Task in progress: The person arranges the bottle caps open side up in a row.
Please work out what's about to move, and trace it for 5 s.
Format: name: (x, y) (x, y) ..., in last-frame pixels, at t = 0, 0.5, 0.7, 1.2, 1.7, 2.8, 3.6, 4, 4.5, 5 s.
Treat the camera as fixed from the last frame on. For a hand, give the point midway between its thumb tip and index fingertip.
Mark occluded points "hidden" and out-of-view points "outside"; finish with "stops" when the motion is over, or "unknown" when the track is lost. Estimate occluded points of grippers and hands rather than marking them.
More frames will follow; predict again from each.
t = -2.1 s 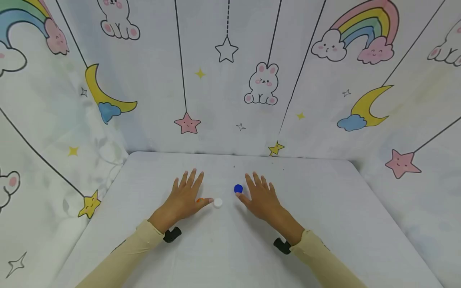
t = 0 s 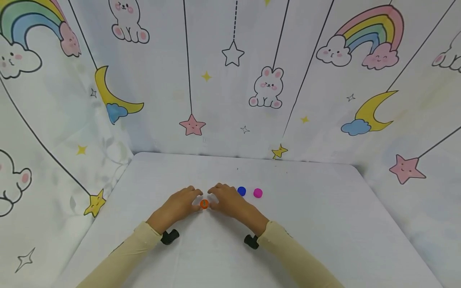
orange bottle cap: (205, 204) (204, 205) (204, 204) (204, 204) (204, 202) (205, 194) (205, 194) (205, 197) (203, 200) (203, 201)

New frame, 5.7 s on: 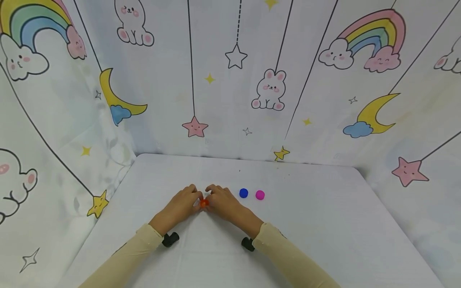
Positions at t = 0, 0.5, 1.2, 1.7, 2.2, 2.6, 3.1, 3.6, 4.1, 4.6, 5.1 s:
white bottle cap: hidden hidden (224, 205) (224, 205) (225, 206) (225, 206) (224, 206) (223, 205) (224, 202) (224, 197) (224, 194)
left hand: (203, 206) (203, 204) (220, 204) (224, 206) (224, 208) (224, 208) (223, 208) (222, 206) (223, 205) (223, 201) (222, 196)
right hand: (206, 207) (208, 202) (229, 202) (228, 207) (227, 208) (226, 209) (226, 209) (225, 208) (227, 205) (227, 199) (226, 195)

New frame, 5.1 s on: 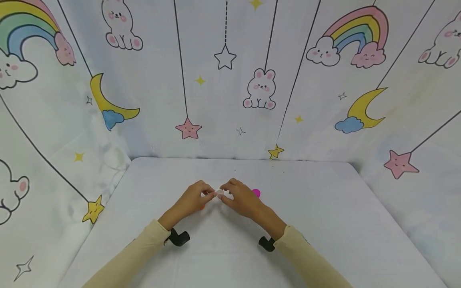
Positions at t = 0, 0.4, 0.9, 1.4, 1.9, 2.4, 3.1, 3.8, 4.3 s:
white bottle cap: (219, 194) (219, 194) (219, 196) (220, 199) (220, 202) stops
left hand: (217, 196) (216, 196) (217, 198) (218, 202) (219, 203) (218, 205) (218, 206) (232, 193) (237, 192)
right hand: (220, 194) (221, 196) (222, 199) (224, 203) (223, 204) (223, 206) (223, 207) (243, 192) (243, 192)

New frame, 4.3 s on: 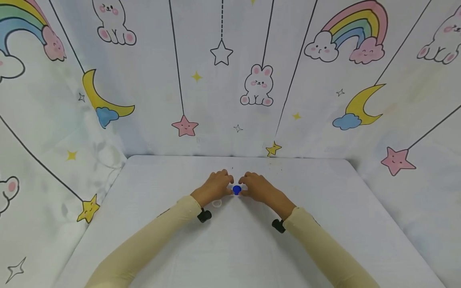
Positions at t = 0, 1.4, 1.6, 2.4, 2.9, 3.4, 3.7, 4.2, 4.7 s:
blue bottle cap: (237, 190) (236, 188) (236, 189) (237, 187) (235, 185) (234, 185) (236, 189) (235, 194) (235, 200)
left hand: (234, 190) (235, 191) (235, 191) (237, 191) (233, 187) (232, 188) (232, 190) (234, 196) (234, 202)
right hand: (241, 190) (239, 192) (239, 193) (239, 189) (239, 189) (237, 189) (238, 193) (238, 198) (238, 204)

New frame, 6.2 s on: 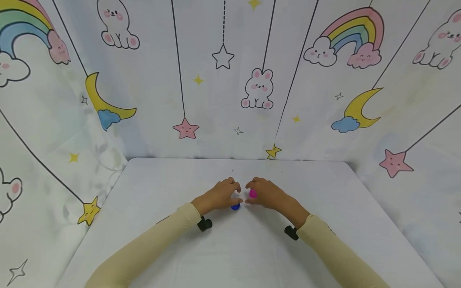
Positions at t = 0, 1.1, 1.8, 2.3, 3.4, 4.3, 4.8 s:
left hand: (242, 198) (252, 192) (253, 194) (253, 195) (253, 195) (254, 191) (253, 191)
right hand: (248, 197) (258, 194) stops

